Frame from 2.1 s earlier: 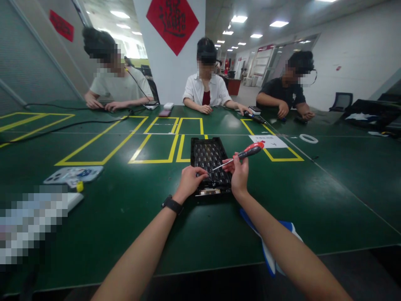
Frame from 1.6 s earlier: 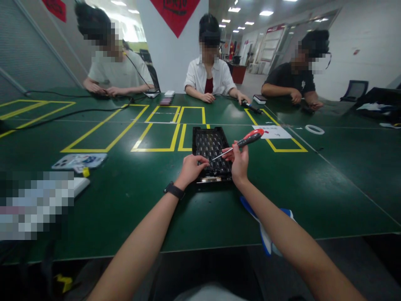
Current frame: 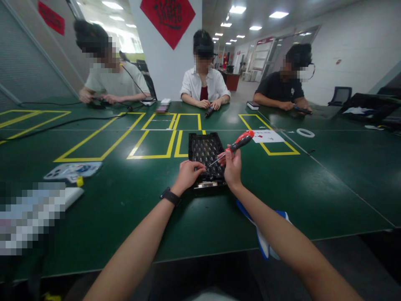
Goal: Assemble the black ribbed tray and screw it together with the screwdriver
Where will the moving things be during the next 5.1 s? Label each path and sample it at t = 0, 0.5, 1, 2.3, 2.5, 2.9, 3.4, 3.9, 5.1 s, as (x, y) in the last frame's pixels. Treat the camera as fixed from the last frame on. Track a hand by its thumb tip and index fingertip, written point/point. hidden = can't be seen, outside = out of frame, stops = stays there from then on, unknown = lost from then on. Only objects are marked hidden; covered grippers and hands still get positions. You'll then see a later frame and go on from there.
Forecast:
left hand: (206, 169)/(205, 170) (204, 169)/(204, 169) (203, 169)/(204, 169) (210, 167)/(214, 178) (210, 168)/(215, 178) (212, 170)/(216, 179) (212, 170)/(215, 181) (215, 175)/(217, 174) (190, 164)/(192, 159)
right hand: (229, 151)/(228, 147) (228, 153)/(226, 147) (224, 156)/(222, 145) (231, 155)/(225, 156) (230, 156)/(223, 156) (227, 155)/(222, 156) (229, 155)/(223, 155) (228, 154)/(222, 154) (231, 153)/(227, 151)

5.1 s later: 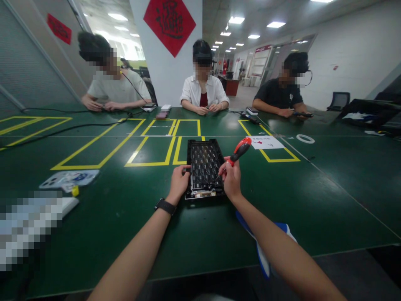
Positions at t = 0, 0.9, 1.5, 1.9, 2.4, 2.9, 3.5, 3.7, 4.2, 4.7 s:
left hand: (188, 173)/(190, 167) (187, 172)/(190, 170) (191, 169)/(193, 167) (219, 185)/(215, 183) stops

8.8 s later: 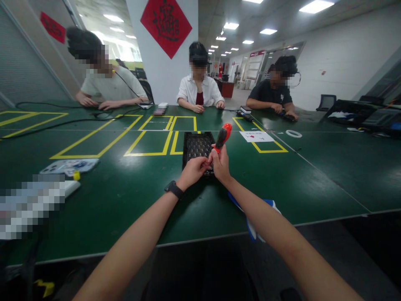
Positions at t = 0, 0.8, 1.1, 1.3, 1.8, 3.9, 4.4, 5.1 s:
red and black screwdriver: (219, 144) (222, 144) (221, 144) (219, 145) (223, 156) (172, 152) (176, 154) (180, 152)
left hand: (209, 167)/(209, 167) (210, 167)/(211, 167) (211, 167)/(213, 168) (210, 166)/(212, 168) (209, 168)/(214, 167) (176, 158)/(178, 157) (175, 161)/(174, 158) (183, 159)/(177, 152)
right hand: (214, 150)/(213, 147) (217, 148)/(216, 141) (217, 146)/(214, 142) (216, 149)/(216, 147) (210, 152)/(218, 162) (225, 156)/(231, 157) (224, 152)/(226, 153) (222, 153)/(222, 152)

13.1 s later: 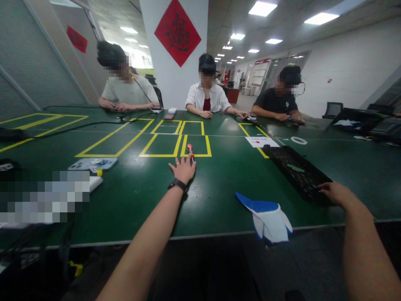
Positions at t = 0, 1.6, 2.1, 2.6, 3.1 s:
red and black screwdriver: (191, 155) (191, 155) (185, 155) (200, 141) (240, 151)
black ribbed tray: (300, 173) (283, 173) (228, 162) (212, 162) (212, 162)
small green circuit board: (296, 168) (296, 168) (296, 168) (296, 168) (215, 156)
right hand: (321, 191)/(318, 189) (303, 179)/(304, 184) (243, 169)/(249, 172) (225, 147)/(225, 147) (236, 146)/(236, 153)

